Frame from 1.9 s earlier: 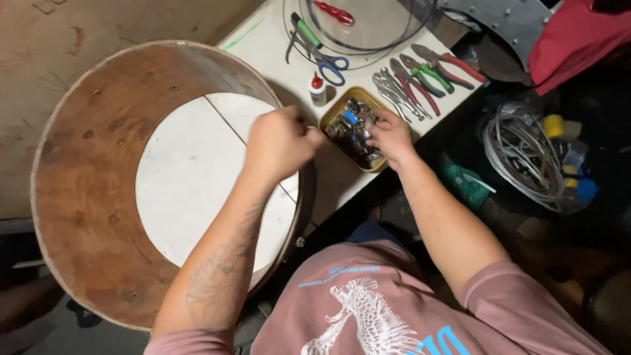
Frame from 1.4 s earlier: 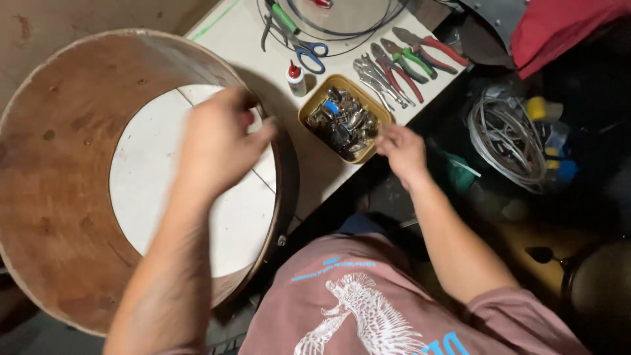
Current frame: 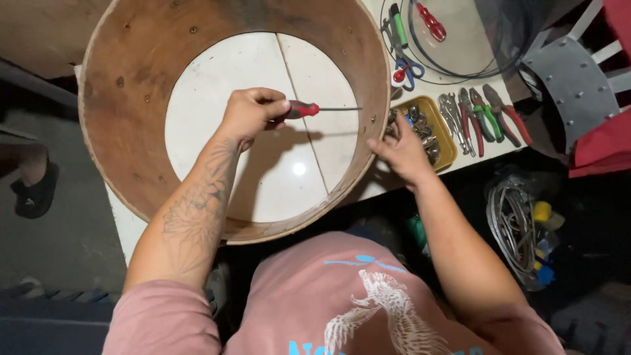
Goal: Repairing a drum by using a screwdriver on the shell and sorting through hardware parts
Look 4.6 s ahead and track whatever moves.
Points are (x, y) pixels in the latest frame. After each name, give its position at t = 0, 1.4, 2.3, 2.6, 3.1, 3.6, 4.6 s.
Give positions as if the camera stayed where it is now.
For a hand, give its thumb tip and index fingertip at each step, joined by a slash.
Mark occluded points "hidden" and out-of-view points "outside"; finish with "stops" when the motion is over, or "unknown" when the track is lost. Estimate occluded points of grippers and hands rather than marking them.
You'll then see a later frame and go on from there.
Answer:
red and black screwdriver: (308, 109) (316, 119) (318, 111) stops
left hand: (287, 103)/(280, 100) (299, 128)/(294, 111) (293, 102)/(292, 100) (293, 110)/(290, 99) (293, 109)/(293, 106) (292, 108)/(292, 106) (291, 98)/(293, 101)
right hand: (367, 140)/(396, 112) (367, 148)/(390, 114) (370, 148)/(393, 114) (390, 130)/(391, 124) (393, 112)/(390, 99) (390, 114)/(382, 121) (395, 112)/(388, 106)

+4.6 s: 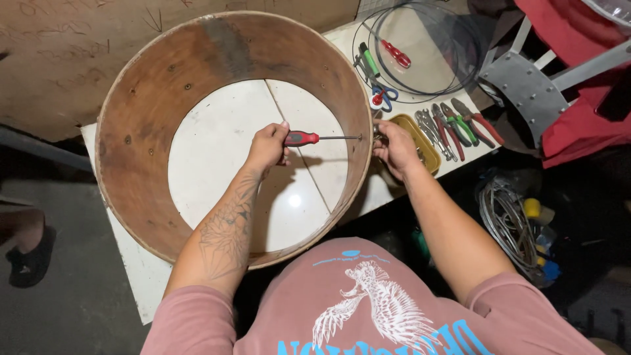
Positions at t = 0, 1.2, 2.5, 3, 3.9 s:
red and black screwdriver: (312, 138) (311, 140) hidden (330, 177) (329, 176)
left hand: (287, 127)/(289, 130) (287, 136)/(289, 139) (351, 137)/(351, 133) (354, 139)/(353, 141) (358, 134)/(351, 143)
right hand: (380, 127)/(373, 123) (370, 140)/(375, 125) (371, 144)/(373, 135) (370, 145)/(370, 139) (372, 131)/(368, 138)

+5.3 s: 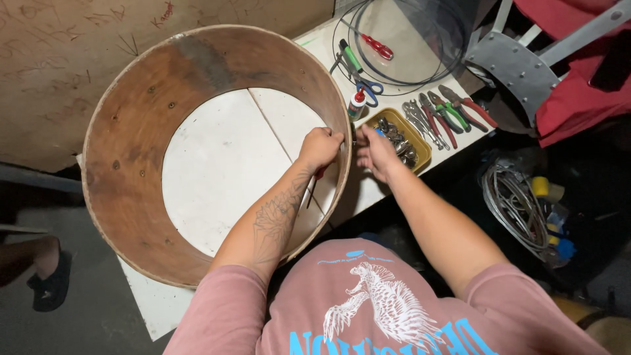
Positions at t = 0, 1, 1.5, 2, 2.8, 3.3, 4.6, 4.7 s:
wooden drum shell: (218, 156) (218, 156) (218, 156) (218, 156) (218, 156) (232, 143) (210, 135) (188, 119)
red and black screwdriver: (317, 180) (308, 183) (299, 173) (336, 161) (403, 140) (396, 144) stops
chrome drum lug: hidden (355, 114) (399, 143) hidden hidden hidden hidden hidden
left hand: (340, 137)/(336, 147) (343, 136)/(336, 144) (332, 129)/(321, 139) (441, 134)/(457, 122) (399, 181)/(409, 169) (159, 231)/(109, 233) (160, 276)/(139, 263) (164, 272)/(134, 258)
right hand: (363, 125)/(355, 137) (358, 116)/(356, 115) (396, 138)/(400, 140) (419, 168)/(414, 174) (394, 193)/(394, 188) (329, 162)/(342, 131) (347, 177)/(351, 156) (344, 176)/(348, 150)

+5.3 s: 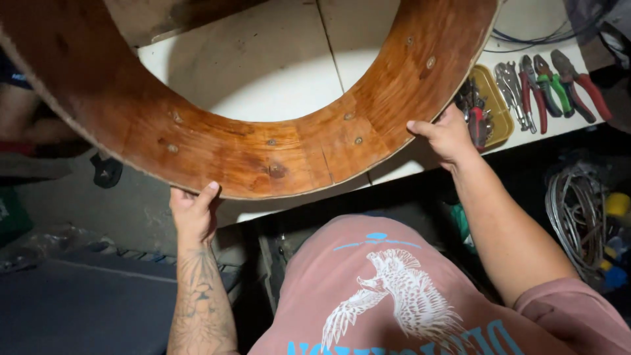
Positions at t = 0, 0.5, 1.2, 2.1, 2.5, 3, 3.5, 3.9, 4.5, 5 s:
wooden drum shell: (251, 35) (294, 48) (353, 107) (332, 102) (335, 118) (251, 78) (199, 16) (223, 14) (239, 11) (239, 1)
left hand: (217, 182)/(189, 166) (195, 202)/(140, 172) (196, 259)/(119, 234) (181, 249)/(104, 233) (141, 292)/(110, 256) outside outside (64, 92)/(55, 86) (90, 125)/(88, 119) (100, 133)/(96, 126)
right hand: (407, 123)/(421, 95) (470, 89)/(486, 72) (524, 107)/(556, 53) (502, 113)/(510, 89) (500, 111)/(534, 68) outside outside outside outside outside

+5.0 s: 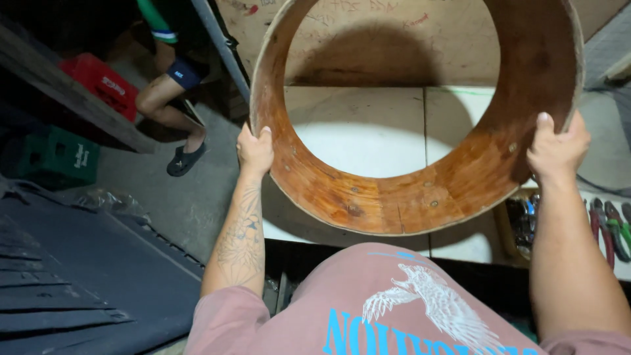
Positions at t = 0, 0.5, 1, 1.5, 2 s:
wooden drum shell: (412, 84) (417, 86) (401, 89) (388, 129) (394, 133)
left hand: (266, 129)/(261, 125) (278, 148)/(278, 149) (301, 193)/(290, 191) (301, 202)/(295, 201) (305, 181)/(296, 186)
right hand: (547, 116)/(550, 111) (536, 138)/(541, 134) (453, 197)/(461, 196) (477, 199)/(482, 195) (476, 189)/(479, 196)

